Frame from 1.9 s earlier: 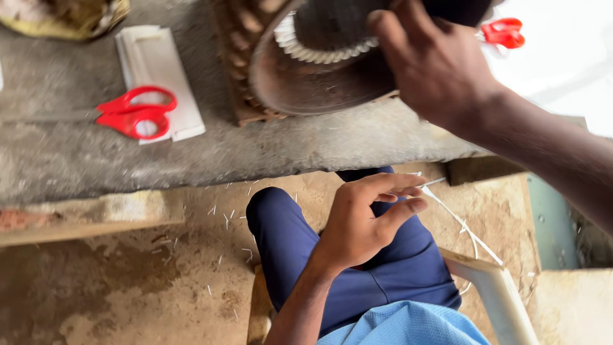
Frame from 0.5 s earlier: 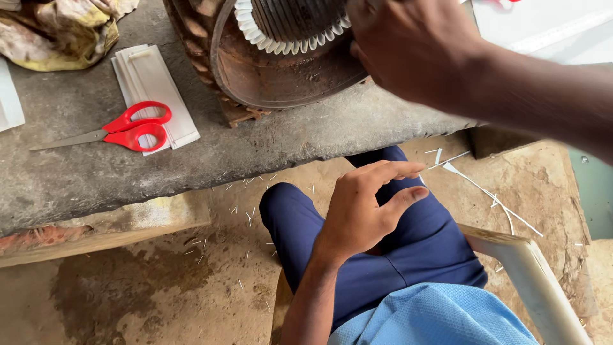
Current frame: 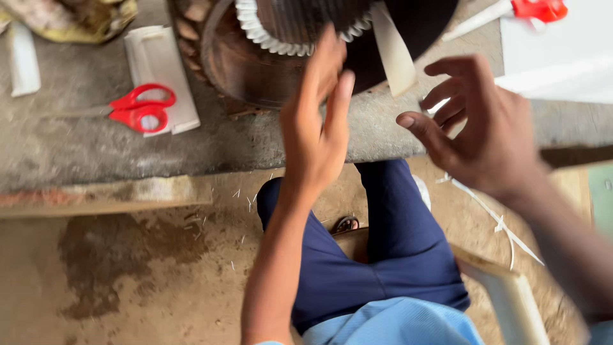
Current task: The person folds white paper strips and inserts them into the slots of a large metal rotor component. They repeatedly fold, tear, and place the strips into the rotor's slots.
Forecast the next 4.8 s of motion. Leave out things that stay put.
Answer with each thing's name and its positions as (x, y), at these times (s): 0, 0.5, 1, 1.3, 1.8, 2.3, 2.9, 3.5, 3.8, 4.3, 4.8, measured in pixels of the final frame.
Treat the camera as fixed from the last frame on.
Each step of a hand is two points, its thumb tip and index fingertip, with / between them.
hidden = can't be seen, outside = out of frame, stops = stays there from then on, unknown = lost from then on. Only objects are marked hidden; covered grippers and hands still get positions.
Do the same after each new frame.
white paper strip, creased lengthwise: (393, 50) (402, 60) (404, 64) (395, 53) (386, 43) (376, 43) (371, 42) (366, 31) (374, 31) (389, 16) (377, 12)
left hand: (347, 83)/(330, 47) (367, 8)/outside (368, 19)/outside (362, 23)/outside (375, 9)/outside outside/(339, 32) (340, 9)/(339, 48) (301, 112)/(302, 74) (328, 138)/(333, 117) (332, 151)/(339, 135) (339, 153)/(343, 139)
right hand: (403, 120)/(436, 76) (412, 97)/(423, 101) (414, 110)/(428, 101) (410, 110)/(413, 90) (397, 75)/(398, 48) (387, 78)/(383, 56) (377, 59)/(384, 58) (377, 53)/(386, 43) (398, 64)/(469, 9) (418, 48)/(500, 16) (406, 32)/(490, 10)

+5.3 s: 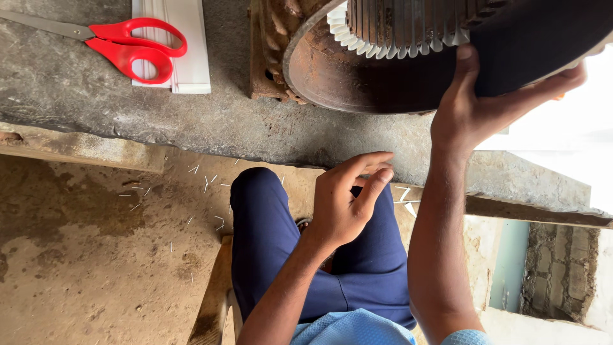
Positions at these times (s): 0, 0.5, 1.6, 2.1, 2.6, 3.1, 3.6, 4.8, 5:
white paper strip, creased lengthwise: (462, 36) hidden (485, 35) (477, 42) (494, 28) (494, 28) (494, 28) hidden hidden
flat white paper strip: (190, 43) (190, 43) (190, 43) (190, 43) (190, 43) (228, 62) (267, 120) (379, 231) (395, 236)
left hand: (388, 170)/(391, 154) (383, 173)/(382, 158) (384, 178)/(383, 164) (396, 183)/(394, 168) (287, 141)/(268, 115) (291, 171)/(255, 125) (284, 191)/(291, 185) (343, 241)/(344, 222) (353, 252)/(356, 235)
right hand: (467, 71)/(575, 83) (488, 53)/(564, 54) (494, 57)/(573, 56) (486, 65)/(590, 87) (495, 71)/(552, 59) (508, 179)/(543, 168) (468, 194)/(476, 186) (429, 229)/(428, 221) (444, 233)/(440, 225)

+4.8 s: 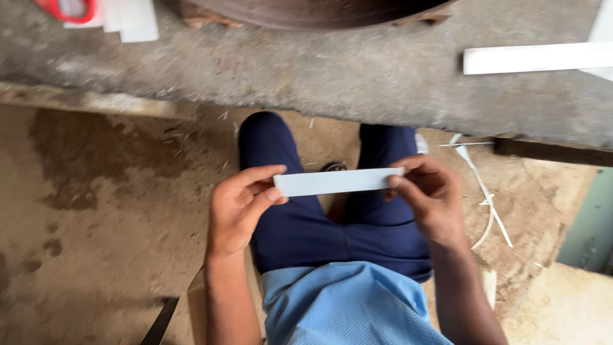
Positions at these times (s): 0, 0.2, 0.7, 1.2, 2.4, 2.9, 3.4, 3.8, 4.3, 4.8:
flat white paper strip: (339, 181) (357, 186) (356, 180) (347, 184) (350, 206) (371, 213) (377, 210) (385, 221) (384, 229) (384, 227)
left hand: (279, 189)/(283, 169) (291, 201)/(295, 183) (300, 185)/(297, 182) (296, 178)/(295, 177) (334, 194)/(338, 177) (379, 193)/(376, 180) (373, 200)/(375, 194) (396, 224)/(392, 211) (392, 221)/(392, 211) (392, 215)/(391, 204)
right hand: (394, 180)/(395, 171) (412, 185)/(410, 176) (413, 178)/(410, 179) (413, 193)/(407, 187) (385, 193)/(391, 172) (384, 194)/(380, 185) (389, 210)/(390, 202) (401, 214)/(407, 216) (400, 222)/(404, 214) (402, 208)/(404, 207)

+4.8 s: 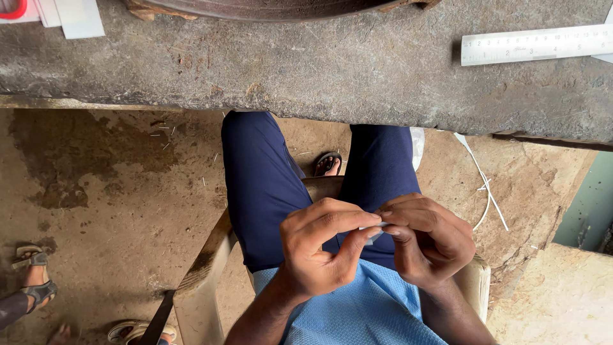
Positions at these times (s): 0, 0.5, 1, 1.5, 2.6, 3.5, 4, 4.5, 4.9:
flat white paper strip: (373, 231) (368, 236) (364, 231) (356, 244) (382, 224) (345, 87) (335, 94) (333, 93) (326, 101)
steel ruler: (542, 44) (542, 44) (542, 44) (542, 44) (542, 44) outside (603, 79) (573, 95) (548, 88)
left hand: (375, 227)/(373, 217) (371, 228)/(366, 221) (373, 228)/(370, 220) (375, 238)/(370, 230) (367, 223)/(368, 219) (408, 127)/(418, 115) (397, 136)/(412, 122) (393, 137)/(404, 122) (392, 134)/(398, 120)
right hand: (387, 218)/(390, 215) (385, 221)/(385, 217) (388, 227)/(390, 219) (382, 231)/(387, 227) (392, 223)/(395, 216) (468, 91)/(474, 60) (450, 103)/(443, 96) (428, 110)/(426, 108) (436, 103)/(423, 101)

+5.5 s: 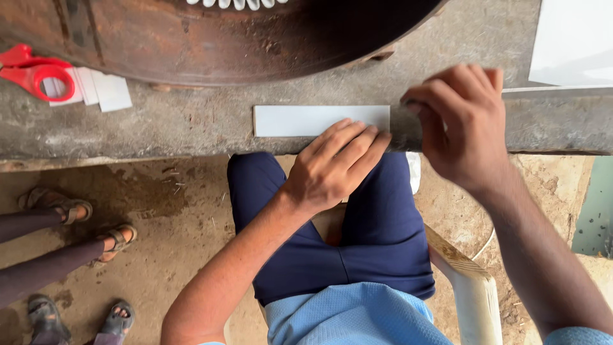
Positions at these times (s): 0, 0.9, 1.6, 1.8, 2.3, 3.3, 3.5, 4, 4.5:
flat white paper strip: (321, 120) (344, 159) (322, 181) (294, 200) (253, 204) (282, 210) (314, 230) (349, 218) (351, 207)
steel ruler: (536, 91) (528, 86) (554, 101) (538, 111) (444, 110) stops
left hand: (372, 148)/(385, 134) (338, 164)/(324, 136) (310, 185)/(294, 157) (268, 183)/(249, 157) (204, 184)/(183, 168) (234, 207)/(191, 193) (307, 217)/(297, 198) (342, 235)/(339, 234) (352, 249)/(347, 238)
right hand: (421, 101)/(412, 104) (413, 101)/(415, 85) (418, 104)/(419, 92) (420, 102)/(420, 88) (351, 224)/(344, 206) (338, 211)/(335, 206) (342, 216)/(336, 202) (369, 237)/(367, 235) (365, 237)/(367, 238)

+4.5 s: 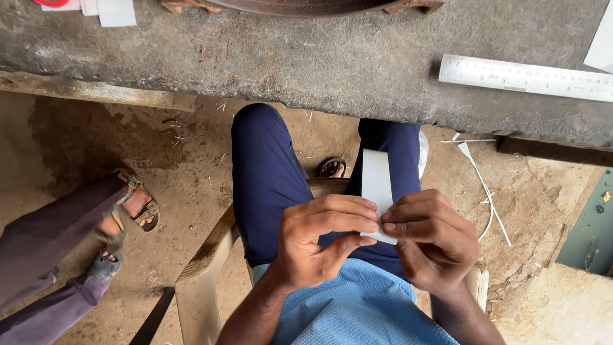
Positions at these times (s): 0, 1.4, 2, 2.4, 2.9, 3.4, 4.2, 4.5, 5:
flat white paper strip: (377, 194) (344, 91) (338, 100) (331, 108) (330, 97) (300, 187) (305, 207) (311, 209) (314, 189)
steel ruler: (533, 79) (543, 108) (574, 111) (607, 135) (591, 103) outside (489, 46) stops
left hand: (374, 239)/(371, 226) (400, 130)/(408, 112) (399, 136)/(409, 121) (389, 142)/(403, 127) (389, 135)/(387, 125) (369, 209)/(375, 206) (296, 195)/(285, 191) (297, 193)/(285, 187) (297, 198)/(280, 196)
right hand: (387, 228)/(391, 229) (434, 95)/(426, 92) (434, 91)/(425, 93) (427, 83)/(417, 79) (425, 114)/(408, 115) (441, 78)/(436, 62) (313, 203)/(306, 175) (324, 194)/(315, 174) (340, 182)/(329, 171)

